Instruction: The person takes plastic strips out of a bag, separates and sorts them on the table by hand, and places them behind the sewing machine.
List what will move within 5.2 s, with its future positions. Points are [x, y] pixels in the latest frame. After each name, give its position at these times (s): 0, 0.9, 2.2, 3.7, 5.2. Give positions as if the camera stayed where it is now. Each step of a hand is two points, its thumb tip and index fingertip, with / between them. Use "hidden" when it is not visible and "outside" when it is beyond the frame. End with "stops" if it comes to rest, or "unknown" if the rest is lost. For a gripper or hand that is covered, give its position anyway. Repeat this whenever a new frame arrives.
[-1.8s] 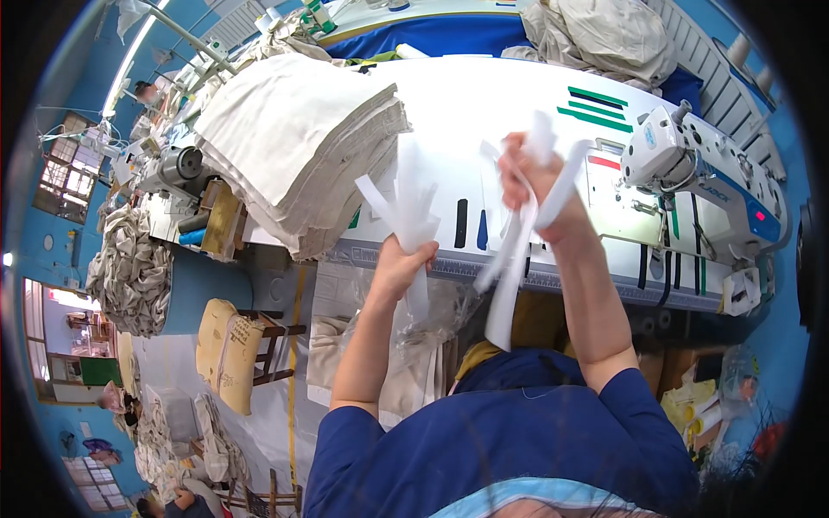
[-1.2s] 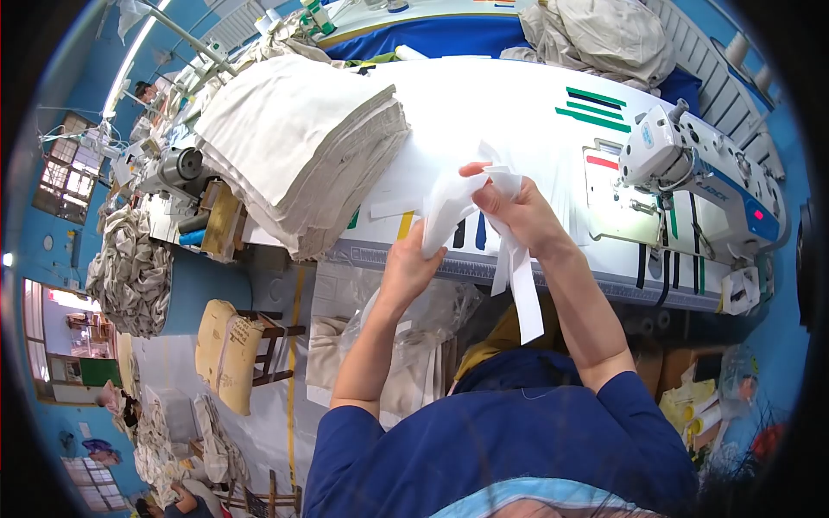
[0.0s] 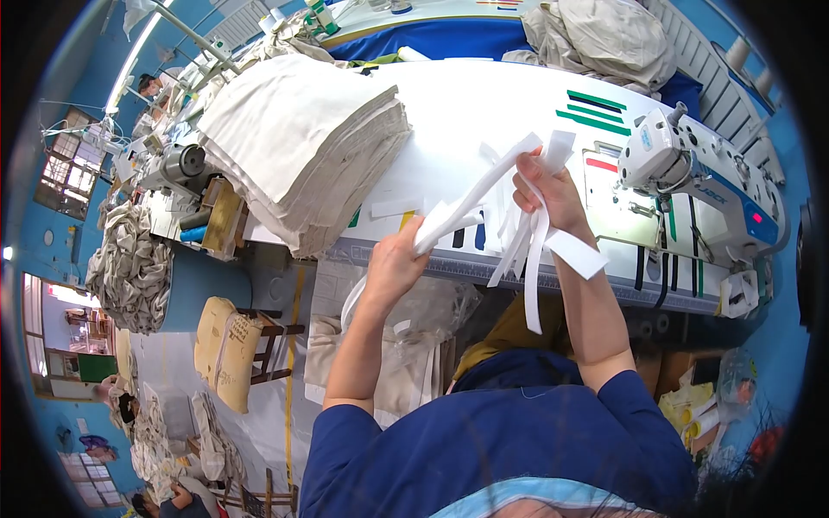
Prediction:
bunch of white plastic strips: [440, 223] [404, 209] [387, 214] [399, 218] [364, 241]
bunch of white plastic strips: [538, 214] [561, 196] [468, 206] [471, 224] [545, 164]
left hand: [429, 249]/[425, 220] [395, 244]/[385, 221] [406, 210]/[410, 210] [421, 220]/[420, 197] [382, 237]/[377, 227]
right hand: [526, 156]/[526, 158] [575, 130]/[570, 135] [458, 153]/[454, 158] [445, 191]/[448, 192] [537, 119]/[535, 122]

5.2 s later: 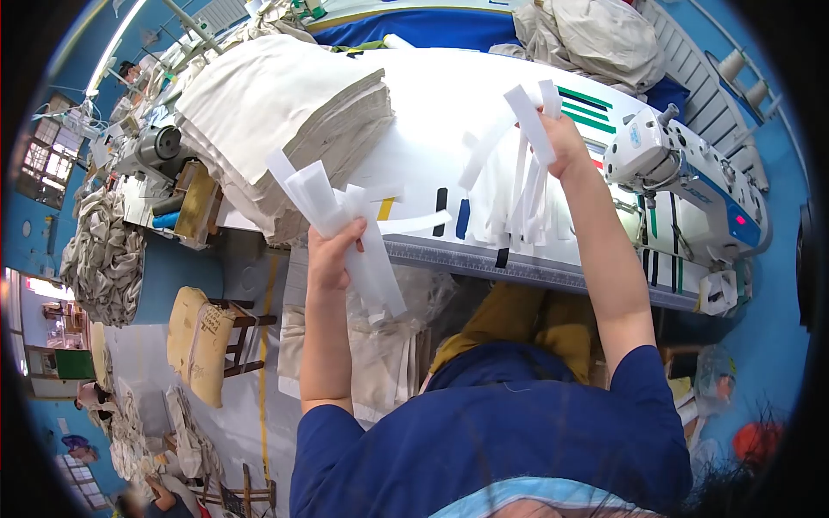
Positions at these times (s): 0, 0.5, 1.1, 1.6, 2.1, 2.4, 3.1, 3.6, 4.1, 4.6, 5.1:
bunch of white plastic strips: [343, 227] [328, 229] [354, 323] [392, 338] [382, 321] [384, 305] [409, 285] [412, 295] [405, 298] [410, 297] [397, 296]
bunch of white plastic strips: [531, 155] [507, 189] stops
left hand: [363, 223]/[358, 212] [344, 225]/[337, 212] [381, 333]/[372, 323] [415, 347]/[411, 342] [407, 317]/[401, 310] [403, 308]/[401, 279] [438, 279]/[421, 254] [429, 281]/[420, 267] [423, 286]/[416, 269] [426, 287]/[425, 274] [402, 281]/[411, 270]
right hand: [526, 109]/[523, 112] [518, 108]/[542, 104] [457, 318]/[449, 286] [435, 350]/[429, 348] [431, 334]/[431, 341] [529, 203]/[519, 197] [441, 310]/[444, 292] [451, 295]/[447, 292] [439, 296]/[440, 295] [436, 294]/[428, 284] [461, 207]/[455, 216]

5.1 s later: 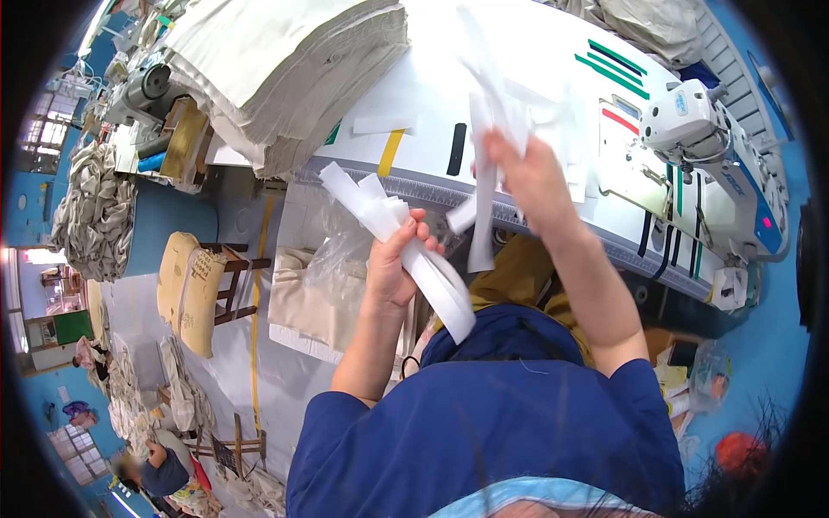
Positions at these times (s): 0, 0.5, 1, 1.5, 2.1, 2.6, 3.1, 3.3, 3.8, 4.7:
bunch of white plastic strips: [402, 240] [409, 224] [404, 227] [403, 231] [400, 227] [379, 219] [397, 204] [395, 208] [387, 211] [411, 199]
left hand: [410, 222]/[420, 211] [421, 215]/[424, 190] [425, 227]/[425, 204] [425, 223]/[422, 212] [416, 219]/[419, 216] [413, 218]/[420, 216] [401, 204]/[425, 190] [405, 206]/[413, 190] [401, 210]/[412, 194] [420, 221]/[438, 209]
right hand: [489, 140]/[479, 151] [486, 135]/[493, 124] [446, 236]/[446, 229] [446, 233]/[443, 233] [434, 246]/[439, 246] [449, 219]/[447, 214] [465, 171]/[472, 145] [436, 236]/[447, 220] [445, 237]/[438, 235] [449, 190]/[458, 160]

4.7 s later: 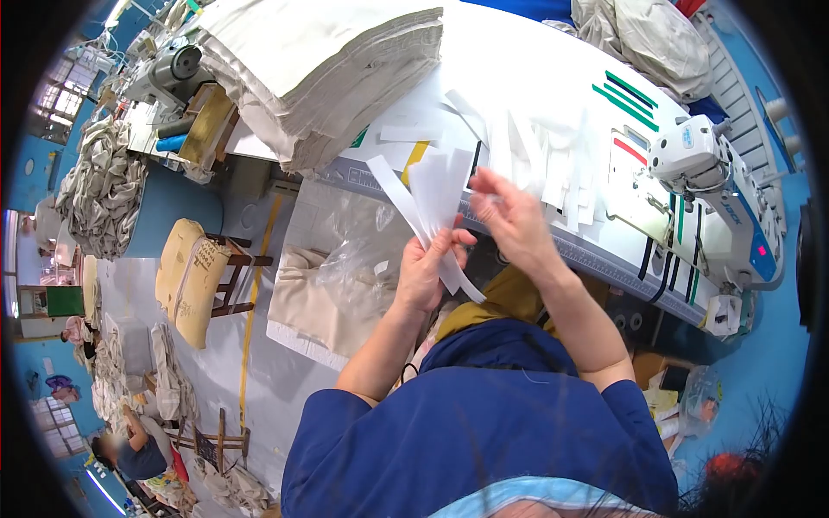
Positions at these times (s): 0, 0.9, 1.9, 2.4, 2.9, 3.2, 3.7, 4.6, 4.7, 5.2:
bunch of white plastic strips: [435, 207] [496, 192] [515, 204] [520, 249] [519, 236] [538, 206] [560, 214] [434, 280] [443, 274] [507, 255]
left hand: [443, 228]/[460, 219] [442, 205]/[460, 207] [462, 216]/[492, 233] [454, 240]/[468, 230] [453, 277]/[460, 265] [449, 287]/[452, 272] [401, 289]/[399, 275] [400, 259]/[410, 269] [410, 265]/[419, 272] [429, 294]/[434, 294]
right hand: [475, 201]/[483, 175] [500, 171]/[494, 170] [516, 198]/[509, 192] [526, 208]/[499, 206] [518, 207]/[498, 206] [558, 160]/[537, 153] [583, 165]/[569, 153] [435, 288]/[427, 283] [444, 281]/[440, 276] [508, 243]/[504, 227]

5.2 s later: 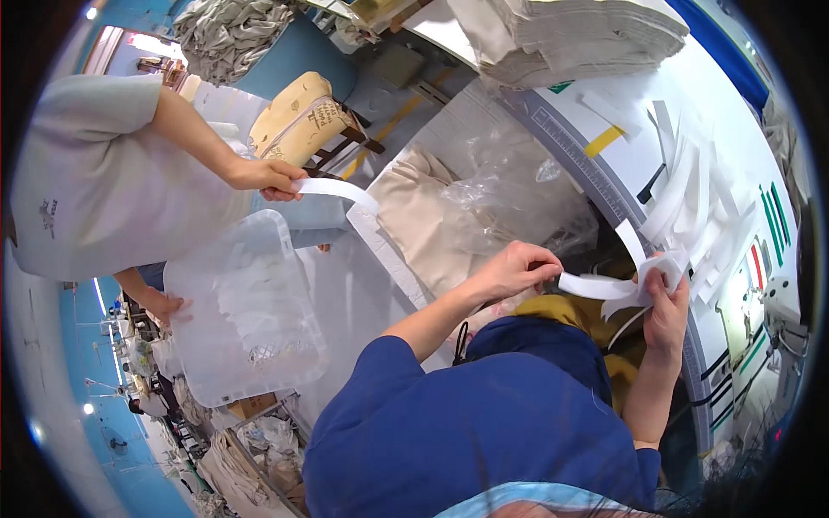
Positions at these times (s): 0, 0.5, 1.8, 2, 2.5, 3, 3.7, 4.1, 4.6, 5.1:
bunch of white plastic strips: [644, 282] [673, 301] [684, 348] [686, 344] [684, 343] [665, 345] [750, 299] [738, 232] [717, 242] [748, 216]
clear plastic bag: [516, 194] [516, 194] [488, 200] [500, 196] [524, 205] stops
left hand: [557, 270]/[558, 273] [545, 265]/[546, 256] [499, 183]/[502, 180] [505, 178]/[510, 179] [486, 234]/[486, 232] [445, 244]/[450, 241] [733, 294]/[726, 218] [636, 117]/[632, 97] [716, 198]/[693, 144] [746, 199]/[729, 174]
right hand: [652, 273]/[654, 255] [680, 294]/[681, 279] [719, 333]/[709, 346] [720, 329]/[710, 342] [719, 328]/[709, 341] [686, 353]/[676, 333] [759, 269]/[767, 252] [751, 186]/[775, 190] [744, 223]/[760, 240] [754, 216]/[755, 225]

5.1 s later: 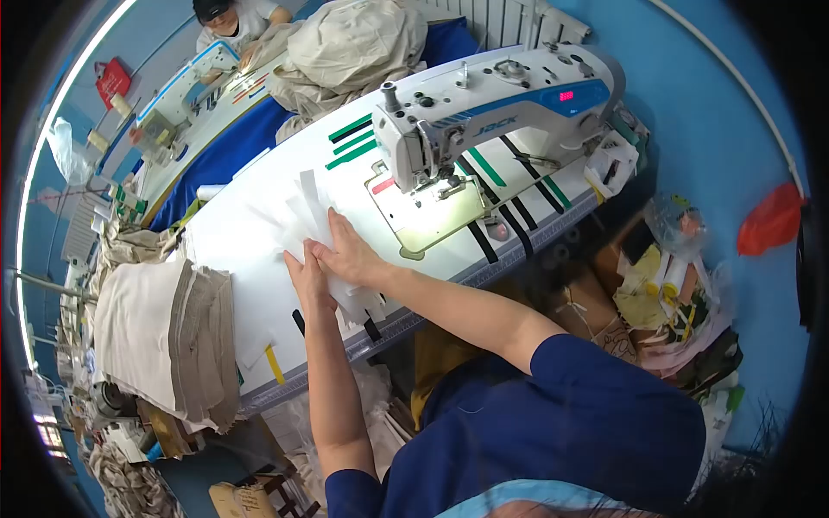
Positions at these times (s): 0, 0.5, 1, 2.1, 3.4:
bunch of white plastic strips: [317, 240] [335, 269] [474, 307] [526, 171] [535, 180]
left hand: [306, 239]/[297, 241] [320, 254]/[329, 249] [461, 309]/[449, 281] [485, 127]/[483, 124] [487, 200]/[483, 193]
right hand: [310, 243]/[336, 212] [332, 272]/[337, 241] [488, 333]/[484, 276] [504, 137]/[502, 129] [580, 285]/[579, 260]

